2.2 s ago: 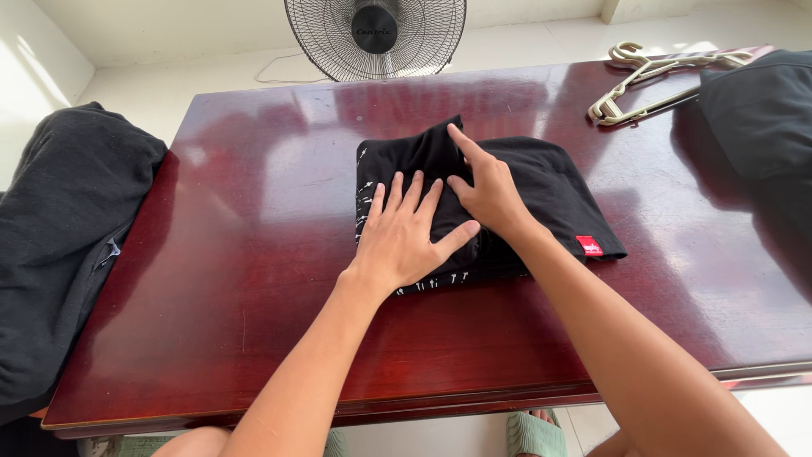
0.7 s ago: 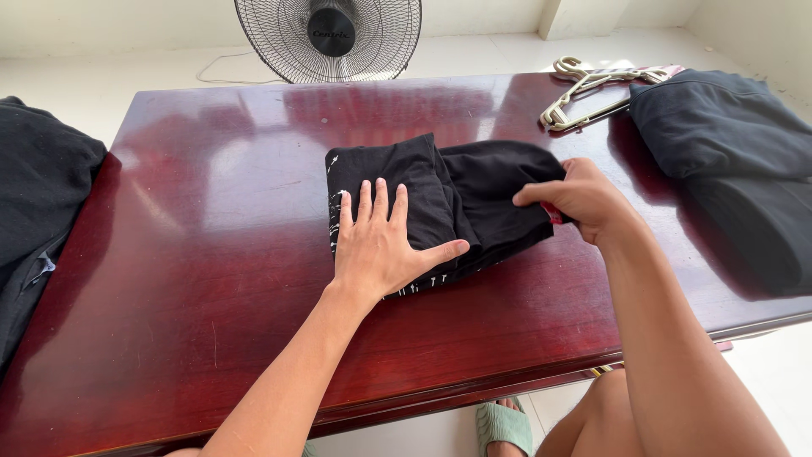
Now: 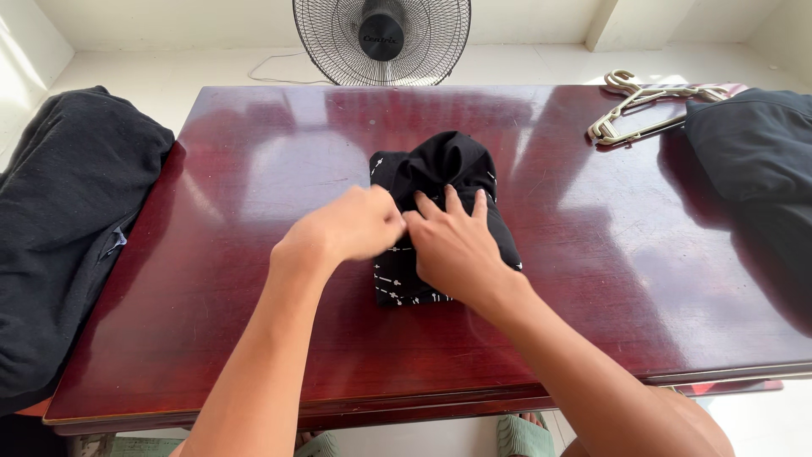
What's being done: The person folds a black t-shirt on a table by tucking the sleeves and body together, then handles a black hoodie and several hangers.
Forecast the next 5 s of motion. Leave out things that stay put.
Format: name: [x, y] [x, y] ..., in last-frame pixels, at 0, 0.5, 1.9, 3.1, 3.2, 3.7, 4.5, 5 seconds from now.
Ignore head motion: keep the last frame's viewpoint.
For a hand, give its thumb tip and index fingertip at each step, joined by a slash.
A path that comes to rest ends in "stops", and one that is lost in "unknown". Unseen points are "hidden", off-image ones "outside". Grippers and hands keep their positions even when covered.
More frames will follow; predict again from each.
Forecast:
black t-shirt with white graphic print: [441, 228] [430, 220] [445, 174] [463, 195] [465, 195] [464, 198] [411, 208] [412, 198]
left hand: [395, 229]/[380, 241] [430, 121]/[422, 131] [411, 142]/[422, 101] [462, 168]/[454, 146] [455, 185]/[448, 153] [444, 200]/[414, 165] [352, 169]/[313, 150] [393, 186]/[372, 146]
right hand: [430, 245]/[418, 225] [380, 256]/[405, 205] [505, 175]/[498, 127] [472, 153]/[466, 145] [468, 185]/[462, 154] [462, 196]/[484, 159] [481, 225]/[502, 224] [448, 177]/[444, 167]

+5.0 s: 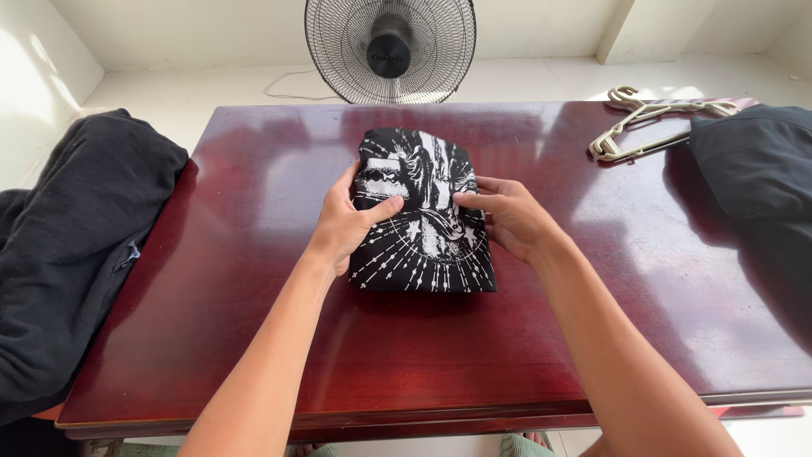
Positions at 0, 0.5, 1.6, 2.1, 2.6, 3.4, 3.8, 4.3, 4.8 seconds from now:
black t-shirt with white graphic print: [420, 213] [419, 242] [636, 142] outside outside outside outside [780, 147] [780, 147]
left hand: [401, 202]/[382, 163] [427, 219]/[494, 169] [550, 113]/[553, 119] [782, 98]/[755, 119] [731, 120]/[702, 111] [800, 133]/[790, 105] [776, 174]/[769, 136] [534, 174]/[526, 180] [242, 183]/[247, 188]
right hand: [456, 194]/[453, 183] [473, 199]/[525, 95] [659, 109]/[628, 104] outside outside [801, 119]/[800, 103] [779, 132]/[794, 112] [548, 176]/[547, 165] [286, 219]/[283, 214]

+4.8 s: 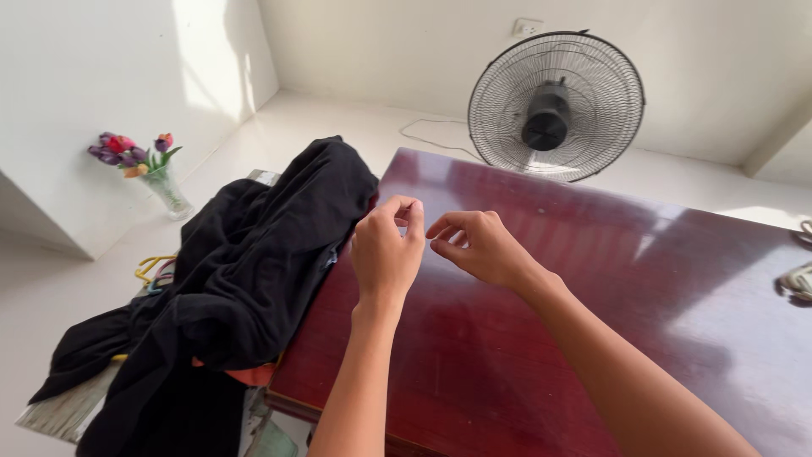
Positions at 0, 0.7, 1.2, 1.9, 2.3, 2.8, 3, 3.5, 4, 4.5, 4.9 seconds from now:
black hoodie: [260, 260] [260, 260] [269, 269] [273, 254] [362, 167] [549, 45] [670, 60] [683, 253] [635, 302] [642, 310] [636, 302]
left hand: [418, 207]/[417, 211] [319, 265]/[296, 245] [291, 247]/[276, 233] [270, 155]/[289, 158] [339, 197]/[286, 140] [426, 159]/[390, 131] [499, 83]/[486, 76] [584, 166]/[566, 69] [522, 222]/[525, 211] [527, 216]/[522, 208] [587, 213]/[564, 198]
right hand: [438, 245]/[435, 238] [286, 178]/[284, 170] [329, 252]/[328, 205] [304, 161]/[300, 169] [435, 60]/[417, 68] unknown

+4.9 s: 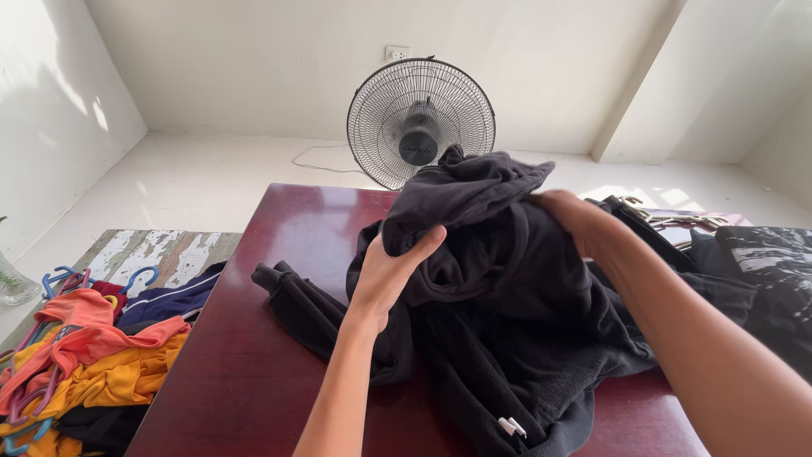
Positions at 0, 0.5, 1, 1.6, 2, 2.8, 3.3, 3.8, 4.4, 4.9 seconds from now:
black hoodie: [507, 298] [510, 315] [513, 316] [538, 312] [535, 305] [505, 328] [495, 315] [497, 313] [512, 323] [374, 294]
pale green plastic hanger: hidden hidden [485, 288] [490, 255] [494, 236] [477, 277] [509, 261] [515, 256] [480, 101] [603, 151]
left hand: [443, 233]/[429, 221] [451, 260]/[447, 249] [466, 257]/[451, 248] [524, 258]/[528, 246] [527, 217]/[503, 224] [411, 292]/[406, 235] [424, 264]/[413, 223] [394, 251]/[394, 229] [419, 263]/[409, 240] [275, 213]/[246, 193]
right hand: [533, 197]/[519, 204] [490, 286]/[514, 243] [553, 271]/[575, 261] [546, 224]/[588, 199] [597, 232]/[599, 220] [474, 278]/[467, 271] [499, 262]/[503, 271] [531, 259]/[523, 258] [537, 43]/[526, 49] [638, 136]/[629, 130]

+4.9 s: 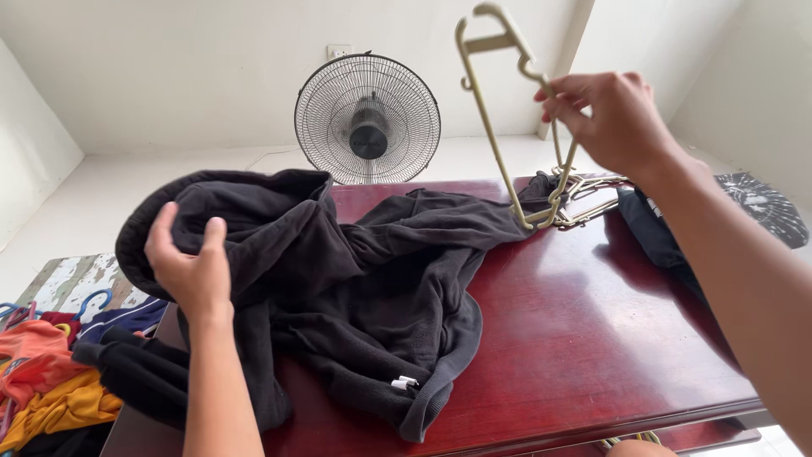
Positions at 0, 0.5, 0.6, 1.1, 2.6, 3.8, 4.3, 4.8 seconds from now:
black hoodie: [330, 286] [306, 308] [306, 308] [340, 303] [352, 250] stops
pale green plastic hanger: [523, 121] [454, 219] [430, 208] [366, 136] [425, 160] [572, 147] [606, 162] [606, 168]
left hand: [217, 220]/[184, 203] [380, 214]/[387, 210] [355, 209]/[366, 209] [263, 203]/[280, 199] [323, 210]/[334, 206] [507, 194]/[507, 184] [556, 181]/[549, 179] [560, 199]/[557, 190]
right hand: [548, 102]/[540, 97] [450, 204]/[431, 181] [466, 182]/[461, 148] [475, 212]/[468, 180] [465, 167]/[455, 172] [585, 200]/[565, 200] [604, 216]/[593, 213] [605, 193]/[609, 189]

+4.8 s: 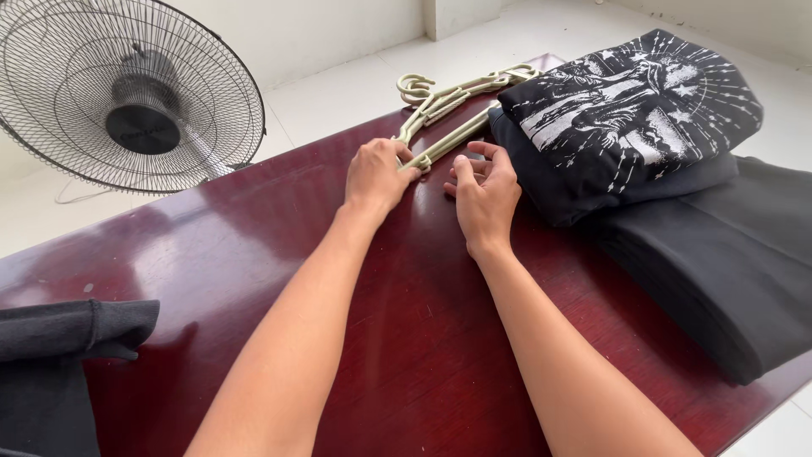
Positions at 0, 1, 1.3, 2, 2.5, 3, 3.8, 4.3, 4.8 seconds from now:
black hoodie: [51, 374] [51, 374] outside [113, 425] outside outside outside outside outside
pale green plastic hanger: [457, 117] [285, 264] stops
left hand: [417, 172]/[410, 161] outside outside outside outside outside outside outside outside
right hand: [462, 159]/[469, 147] [367, 250]/[372, 241] [115, 447]/[137, 350] [356, 258]/[341, 245] [148, 391]/[131, 383] [362, 288]/[382, 242] [126, 416]/[113, 431] [141, 419]/[173, 315] [201, 337]/[161, 282]

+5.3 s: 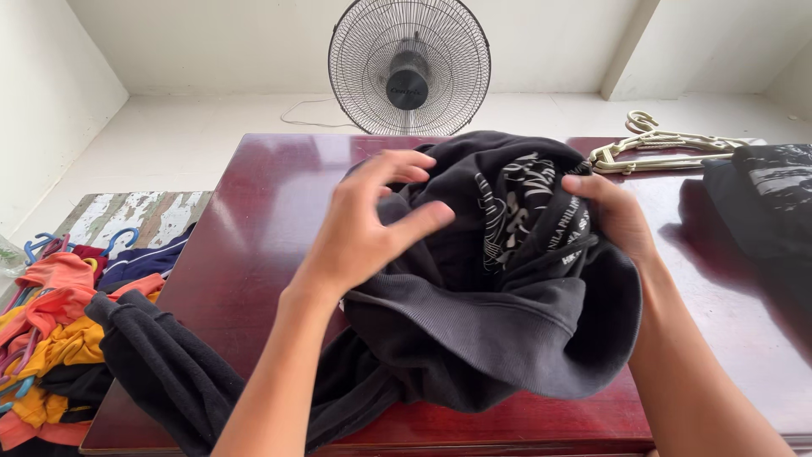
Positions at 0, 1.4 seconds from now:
black hoodie: [469, 279] [441, 235]
left hand: [430, 211]/[414, 167] [329, 172]/[302, 153]
right hand: [572, 188]/[544, 164] [601, 246]/[566, 209]

